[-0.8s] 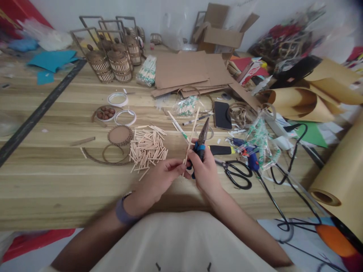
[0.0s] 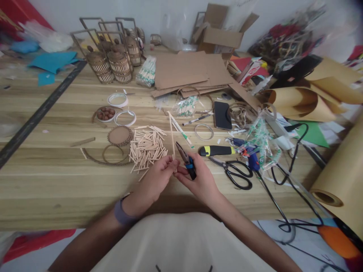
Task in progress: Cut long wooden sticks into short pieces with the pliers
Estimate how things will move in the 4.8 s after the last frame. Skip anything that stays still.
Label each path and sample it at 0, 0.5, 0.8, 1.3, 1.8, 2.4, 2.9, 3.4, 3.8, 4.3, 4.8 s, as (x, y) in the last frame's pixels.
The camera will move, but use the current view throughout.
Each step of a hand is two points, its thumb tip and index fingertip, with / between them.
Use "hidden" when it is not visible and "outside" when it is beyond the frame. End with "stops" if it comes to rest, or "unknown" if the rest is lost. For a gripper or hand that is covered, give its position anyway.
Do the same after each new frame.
blue-handled pliers: (188, 162) (200, 174) (200, 179) (194, 178) (195, 177) (195, 178) (194, 178) (194, 177) (194, 178) (204, 162) (188, 159)
long wooden stick: (172, 142) (177, 145) (185, 150) (191, 157) (193, 157) (193, 157) (194, 157) (194, 157) (194, 157) (184, 146) (194, 158)
left hand: (183, 158)/(179, 168) (178, 163)/(178, 173) (183, 170)/(185, 181) (187, 176)/(188, 191) (189, 177)/(190, 189) (188, 178)/(188, 191) (186, 172)/(186, 185) (186, 171)/(187, 184) (186, 171)/(185, 185) (172, 163)/(171, 176) (167, 166)/(170, 170)
right hand: (177, 172)/(180, 156) (194, 182)/(187, 173) (198, 192)/(188, 183) (193, 191)/(184, 187) (193, 192)/(187, 193) (198, 195)/(188, 188) (194, 194)/(186, 186) (195, 195)/(187, 186) (193, 191)/(187, 185) (196, 166)/(195, 162) (183, 160)/(185, 160)

